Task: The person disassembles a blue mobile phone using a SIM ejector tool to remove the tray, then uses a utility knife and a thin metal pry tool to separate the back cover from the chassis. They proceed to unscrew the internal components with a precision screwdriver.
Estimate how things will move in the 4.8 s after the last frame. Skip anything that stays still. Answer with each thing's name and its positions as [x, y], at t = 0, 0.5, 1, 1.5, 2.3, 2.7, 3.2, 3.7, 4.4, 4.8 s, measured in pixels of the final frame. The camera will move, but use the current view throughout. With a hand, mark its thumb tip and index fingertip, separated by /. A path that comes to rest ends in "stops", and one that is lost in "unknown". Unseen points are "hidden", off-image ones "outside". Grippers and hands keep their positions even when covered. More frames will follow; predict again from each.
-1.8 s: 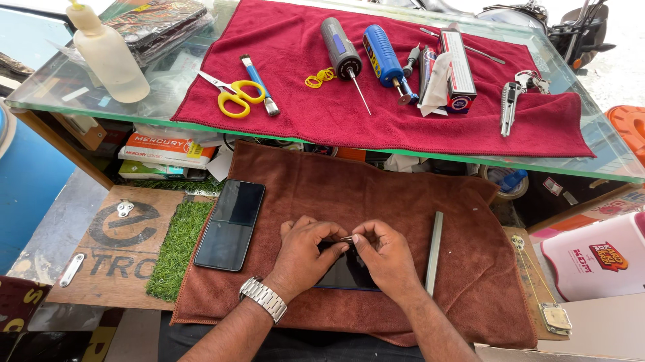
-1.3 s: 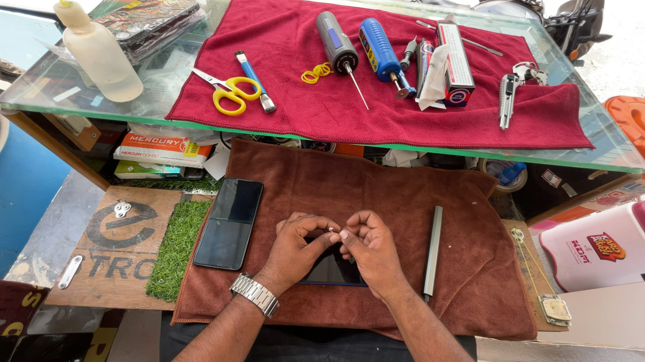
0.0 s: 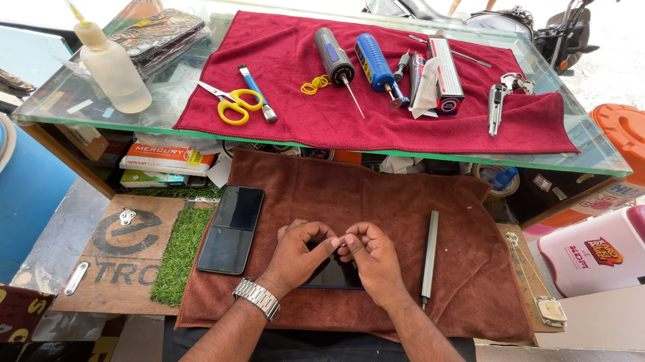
blue smartphone: [333, 271] [333, 271] [341, 271] [309, 215] [309, 217] [308, 215] [310, 215] [315, 215] [316, 216] [322, 218]
SIM ejector pin: [341, 245] [333, 240] [399, 232] [366, 242] [331, 247] hidden hidden hidden [373, 231] [373, 234]
left hand: [338, 243]/[334, 243] [329, 244]/[328, 250] [341, 302]/[335, 245] [305, 207]/[312, 214] [311, 213]/[309, 212] [319, 216]/[309, 209] [322, 215]/[310, 211] [332, 216]/[314, 213] [332, 220]/[314, 210] [341, 237]/[304, 194]
right hand: [349, 236]/[344, 236] [338, 241]/[334, 237] [407, 233]/[405, 232] [372, 241]/[369, 232] [338, 247]/[335, 245] [335, 249]/[337, 245] [340, 248]/[337, 244] [344, 246]/[343, 245] [376, 236]/[380, 223] [342, 263]/[341, 266]

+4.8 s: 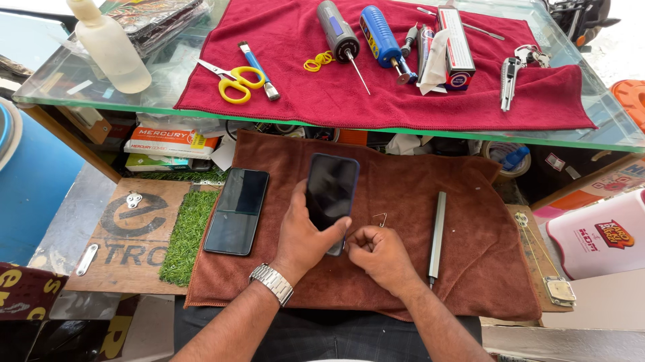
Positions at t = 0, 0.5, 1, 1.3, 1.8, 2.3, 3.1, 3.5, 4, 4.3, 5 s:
blue smartphone: [330, 201] [320, 201] [326, 202] [323, 200] [327, 201] [321, 199] [341, 206] [366, 235] [357, 235] [361, 238] [364, 242]
SIM card tray: hidden hidden hidden hidden hidden [343, 238] [377, 239] stops
left hand: [349, 221]/[311, 178] [340, 221]/[302, 177] [343, 223]/[308, 179] [342, 221]/[303, 179] [344, 224]/[308, 179] [343, 218]/[304, 180] [353, 245]/[319, 180] [346, 244]/[360, 185] [324, 243]/[324, 191] [325, 250]/[329, 193] [327, 253]/[329, 196]
right hand: [349, 248]/[348, 251] [343, 248]/[344, 252] [342, 247]/[348, 255] [343, 247]/[345, 251] [340, 247]/[345, 254] [345, 243]/[341, 232] [387, 225]/[396, 212] [402, 208]/[352, 211] [382, 219]/[339, 215] [387, 221]/[341, 216] [391, 230]/[342, 216]

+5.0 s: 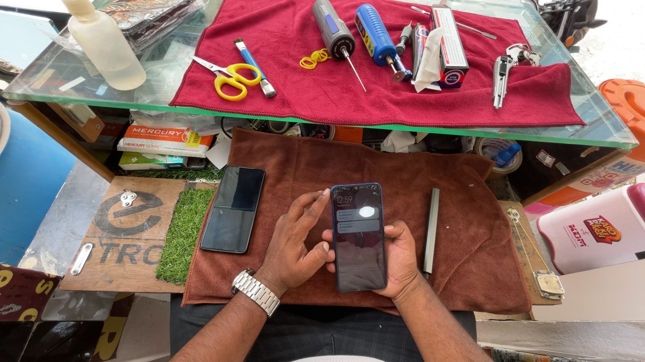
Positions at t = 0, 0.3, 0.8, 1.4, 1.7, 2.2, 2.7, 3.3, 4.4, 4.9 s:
blue smartphone: [359, 237] [359, 238] [359, 238] [346, 241] [319, 204] [274, 204] [291, 215] [315, 205] [308, 219] [307, 226]
silver utility knife: [500, 82] [500, 82] [500, 82] [500, 82] [500, 82] [500, 82] [518, 78] [390, 234] [396, 228] [397, 230]
left hand: [323, 249]/[325, 192] [323, 249]/[326, 193] [316, 245]/[324, 193] [323, 254]/[341, 210] [334, 239]/[304, 192] [251, 197]/[293, 197] [295, 216]/[295, 199] [321, 232]/[293, 199] [304, 214]/[307, 200] [286, 199]/[308, 204]
right hand: [386, 224]/[337, 211] [386, 226]/[339, 212] [385, 224]/[337, 214] [366, 208]/[335, 234] [372, 210]/[338, 222] [519, 74]/[537, 69] [518, 54]/[522, 51] [408, 231]/[407, 233] [398, 224]/[385, 215] [397, 225]/[388, 218]

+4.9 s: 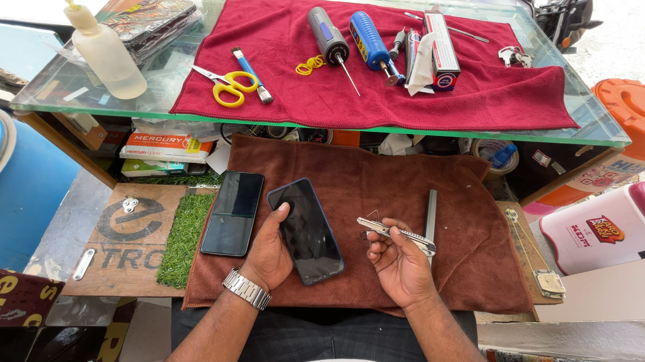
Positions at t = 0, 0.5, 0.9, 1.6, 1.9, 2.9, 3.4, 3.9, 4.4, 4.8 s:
blue smartphone: [305, 231] [308, 235] [307, 235] [307, 230] [306, 230] [297, 239] [293, 250] [300, 246] [300, 249] [304, 252]
silver utility knife: [395, 234] [397, 234] [412, 235] [408, 230] stops
thin metal pry tool: hidden hidden hidden hidden hidden hidden hidden [261, 171] [284, 167] [304, 164]
brown cloth: [358, 224] [358, 224] [358, 224] [350, 231] [350, 242] [345, 232] [343, 220] [320, 197] [318, 207] [318, 207]
left hand: [284, 205]/[306, 210] [290, 209]/[308, 212] [290, 209]/[310, 208] [289, 208]/[303, 202] [286, 207]/[305, 204] [272, 203]/[295, 210] [267, 212]/[295, 230] [292, 230]/[312, 246] [290, 227]/[311, 240] [298, 214]/[319, 226]
right hand: [395, 229]/[386, 222] [383, 229]/[380, 233] [400, 230]/[424, 228] [364, 213]/[351, 195] [360, 252]/[345, 227] [346, 236]/[328, 217] [272, 190]/[271, 182] [268, 205]/[258, 194] [263, 182]/[272, 179] [306, 168]/[310, 163]

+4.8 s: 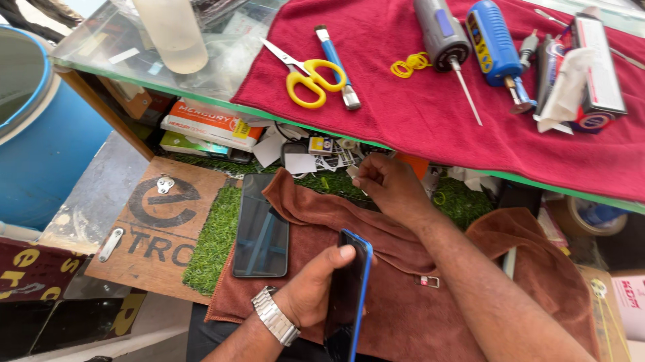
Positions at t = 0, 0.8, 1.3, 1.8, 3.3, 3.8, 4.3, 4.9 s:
blue smartphone: [348, 297] [221, 233] [262, 184] [274, 171] [368, 275] [357, 289] [359, 277] [358, 289]
thin metal pry tool: [355, 175] hidden hidden hidden [461, 284] [435, 265] [414, 245] [389, 222]
brown cloth: [408, 292] [377, 291] [410, 280] [393, 269] [397, 260] stops
left hand: [347, 248]/[368, 263] [246, 182]/[251, 194] [268, 139]/[276, 144] [308, 139]/[295, 139] [375, 240]/[370, 224] [368, 252]/[365, 238] [347, 235]/[349, 231] [363, 250]/[370, 242]
right hand: [357, 179]/[362, 174] [485, 203]/[478, 199] [545, 178]/[547, 174] [460, 250]/[457, 238] [458, 295]/[474, 277] [431, 284]/[434, 277] [421, 265]/[420, 253] [394, 229]/[386, 216]

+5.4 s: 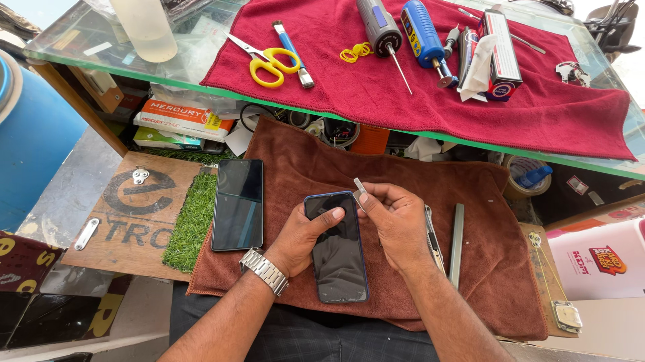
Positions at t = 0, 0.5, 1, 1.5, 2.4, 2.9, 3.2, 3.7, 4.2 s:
blue smartphone: [337, 246] [336, 253] [337, 254] [336, 256] [335, 260] stops
thin metal pry tool: [360, 188] [362, 194] [362, 196] [361, 200] [367, 206] [372, 213] [371, 214] [365, 208] [372, 217]
left hand: [339, 212]/[345, 207] [343, 214]/[345, 211] [348, 216]/[347, 214] [349, 218]/[350, 216] [350, 221]/[350, 219] [349, 220]/[348, 219] [349, 217]/[348, 218] [350, 221]/[350, 219] [354, 224]/[353, 222]
right hand: [363, 196]/[358, 188] [365, 196]/[360, 194] [363, 199]/[359, 199] [366, 205]/[364, 201] [369, 209]/[366, 207] [371, 216]/[366, 212] [368, 217]/[365, 214] [366, 217]/[365, 218] [366, 230]/[371, 222]

